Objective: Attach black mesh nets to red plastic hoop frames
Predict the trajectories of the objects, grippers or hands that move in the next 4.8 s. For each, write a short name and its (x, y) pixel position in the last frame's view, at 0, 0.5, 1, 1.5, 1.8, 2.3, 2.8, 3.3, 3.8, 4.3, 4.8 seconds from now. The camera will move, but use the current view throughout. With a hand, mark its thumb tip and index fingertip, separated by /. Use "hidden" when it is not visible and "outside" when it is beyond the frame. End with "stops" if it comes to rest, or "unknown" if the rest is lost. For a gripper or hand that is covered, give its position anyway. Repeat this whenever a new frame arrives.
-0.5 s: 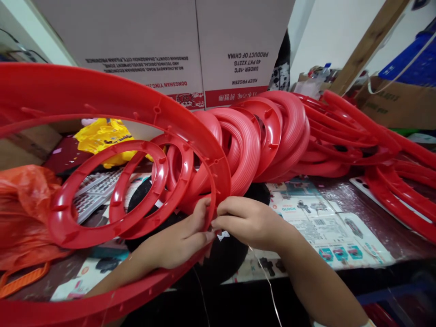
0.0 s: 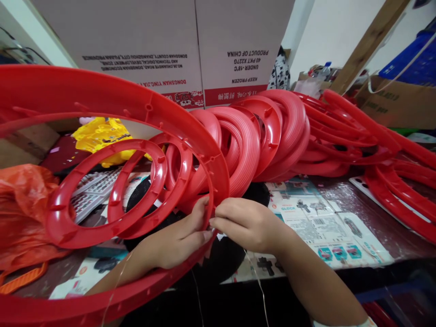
large red plastic hoop frame: (95, 198) (99, 204) (109, 216) (111, 213) (126, 225) (133, 227) (137, 230) (136, 230) (148, 231) (148, 233) (143, 235)
thin wire light string: (255, 271) (264, 263) (213, 230) (217, 266) (208, 259) (190, 192) (190, 184) (211, 212) (215, 200) (217, 158) (194, 178)
left hand: (211, 228)/(215, 195) (216, 227)/(222, 206) (216, 240)/(225, 204) (218, 221)/(218, 209) (220, 227)/(220, 216) (226, 236)/(226, 217) (232, 248)/(231, 216) (224, 260)/(234, 218) (222, 270)/(233, 232) (225, 239)/(225, 213) (222, 257)/(224, 217)
right hand: (215, 220)/(214, 227) (215, 217)/(220, 220) (220, 214)/(215, 214) (217, 214)/(218, 216) (219, 215)/(221, 220) (220, 215)/(220, 220) (221, 212)/(222, 216) (224, 224)/(224, 226) (223, 221)/(220, 229) (222, 223)/(224, 230) (221, 215)/(221, 221)

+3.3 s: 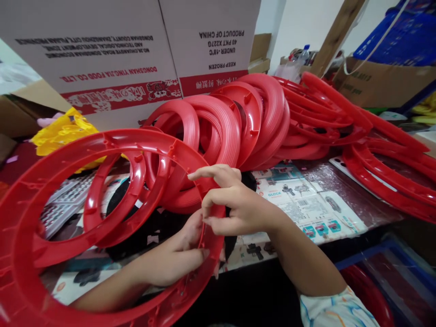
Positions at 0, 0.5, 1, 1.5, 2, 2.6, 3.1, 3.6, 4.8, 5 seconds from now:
large red plastic hoop frame: (106, 234) (120, 234) (119, 235) (115, 238) (119, 237) (114, 240) (112, 241) (122, 250) (114, 251) (112, 253)
thin wire light string: (194, 204) (197, 192) (194, 147) (171, 171) (160, 195) (157, 202) (149, 217) (154, 180) (151, 205) (155, 204)
left hand: (211, 250)/(220, 208) (209, 260)/(219, 221) (209, 230)/(210, 204) (210, 247)/(210, 208) (206, 227)/(210, 206) (212, 234)/(206, 206) (206, 237)/(213, 205) (210, 246)/(216, 207) (214, 244)/(220, 209) (216, 253)/(223, 211)
right hand: (207, 215)/(207, 217) (206, 212)/(204, 221) (205, 214)/(208, 221) (203, 207)/(204, 212) (205, 205)/(204, 211) (202, 210)/(195, 218) (199, 212)/(196, 218) (201, 202)/(199, 208) (196, 214)/(196, 214) (195, 217)/(197, 216)

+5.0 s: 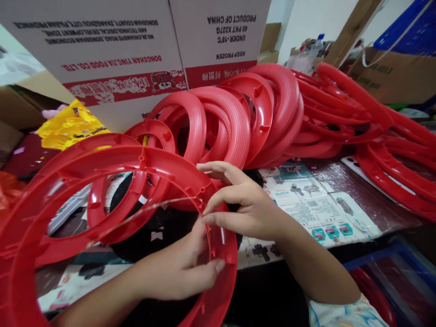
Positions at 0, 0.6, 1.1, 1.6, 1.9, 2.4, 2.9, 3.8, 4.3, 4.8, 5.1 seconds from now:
large red plastic hoop frame: (116, 254) (121, 267) (122, 273) (111, 269) (117, 270) (129, 269) (109, 268) (118, 272) (121, 271) (122, 272) (113, 274)
thin wire light string: (160, 203) (176, 238) (164, 220) (157, 195) (154, 213) (159, 209) (147, 205) (152, 209) (152, 203) (144, 188) (141, 186)
left hand: (223, 257)/(231, 211) (226, 284)/(238, 225) (229, 276)/(238, 223) (222, 248)/(219, 205) (221, 262)/(231, 215) (220, 244)/(223, 215) (216, 235)/(210, 202) (224, 268)/(231, 208) (216, 239)/(223, 222) (218, 231)/(216, 216) (221, 247)/(218, 228)
right hand: (202, 219)/(204, 218) (214, 232)/(217, 232) (217, 213)/(214, 222) (208, 217)/(205, 221) (203, 220)/(200, 224) (204, 216)/(204, 219) (199, 219)/(186, 204) (203, 224)/(201, 227) (201, 218)/(201, 223) (203, 218)/(205, 221) (203, 222)/(199, 221)

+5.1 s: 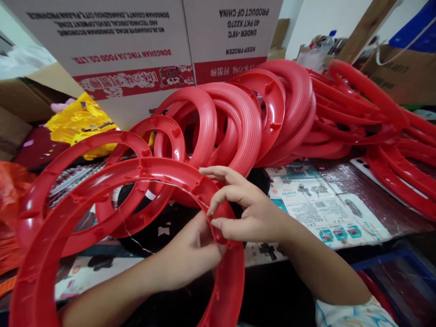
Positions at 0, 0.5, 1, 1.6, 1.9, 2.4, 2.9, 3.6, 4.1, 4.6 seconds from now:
large red plastic hoop frame: (128, 268) (132, 265) (138, 265) (135, 268) (124, 271) (129, 264) (135, 266) (131, 262) (135, 264) (139, 267)
thin wire light string: (153, 182) (164, 176) (167, 179) (153, 184) (147, 184) (163, 203) (159, 163) (154, 165) (156, 166) (163, 167)
left hand: (231, 245)/(229, 226) (231, 269)/(238, 242) (235, 271)/(242, 245) (235, 236)/(232, 222) (230, 236)/(231, 217) (226, 268)/(245, 252) (232, 287)/(237, 275) (226, 232)/(218, 218) (237, 267)/(238, 233) (243, 270)/(245, 235)
right hand: (213, 220)/(210, 218) (208, 225)/(211, 224) (208, 222)/(210, 220) (211, 217)/(214, 217) (215, 215)/(210, 216) (209, 240)/(207, 230) (212, 233)/(217, 225) (207, 224)/(208, 218) (205, 228)/(211, 224) (211, 226)/(215, 224)

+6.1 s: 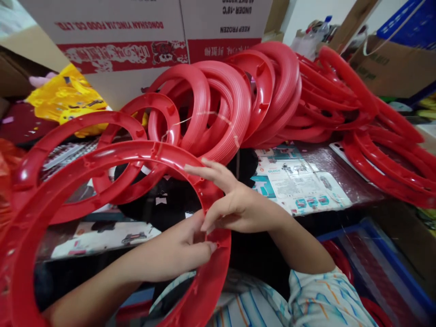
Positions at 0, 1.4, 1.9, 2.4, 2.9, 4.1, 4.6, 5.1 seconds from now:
large red plastic hoop frame: (114, 253) (156, 301) (184, 278) (197, 265) (199, 259) (194, 258) (191, 257) (191, 260)
thin wire light string: (211, 114) (224, 222) (317, 260) (361, 260) (345, 250) (359, 277) (345, 296) (323, 290)
left hand: (215, 242)/(221, 234) outside/(267, 305) (266, 313)/(268, 297) (281, 308)/(270, 278) (269, 307)/(274, 287) (255, 324)/(266, 324) (255, 322)/(265, 322) (255, 323)/(265, 320)
right hand: (206, 225)/(203, 229) outside (262, 300)/(254, 298) (267, 294)/(264, 294) (264, 290)/(267, 293) (277, 292)/(273, 300) (271, 291)/(266, 297) (265, 280)/(266, 279)

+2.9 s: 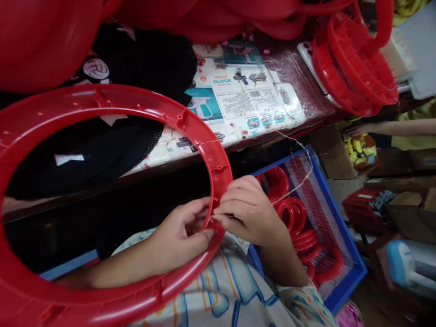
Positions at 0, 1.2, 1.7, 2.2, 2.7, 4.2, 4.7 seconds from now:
large red plastic hoop frame: (106, 203) (98, 203) (94, 203) (95, 206) (96, 203) stops
thin wire light string: (307, 154) (318, 176) (297, 199) (273, 200) (279, 241) (273, 269) (285, 228)
left hand: (217, 227)/(226, 208) (202, 244)/(214, 240) (202, 242)/(213, 239) (202, 243)/(214, 237) (196, 247)/(215, 234) (194, 249)/(216, 222) (195, 248)/(213, 230)
right hand: (212, 214)/(216, 216) (224, 213)/(219, 221) (218, 214)/(211, 221) (211, 205)/(213, 204) (209, 209)/(217, 215) (211, 212)/(210, 216) (212, 206)/(222, 214)

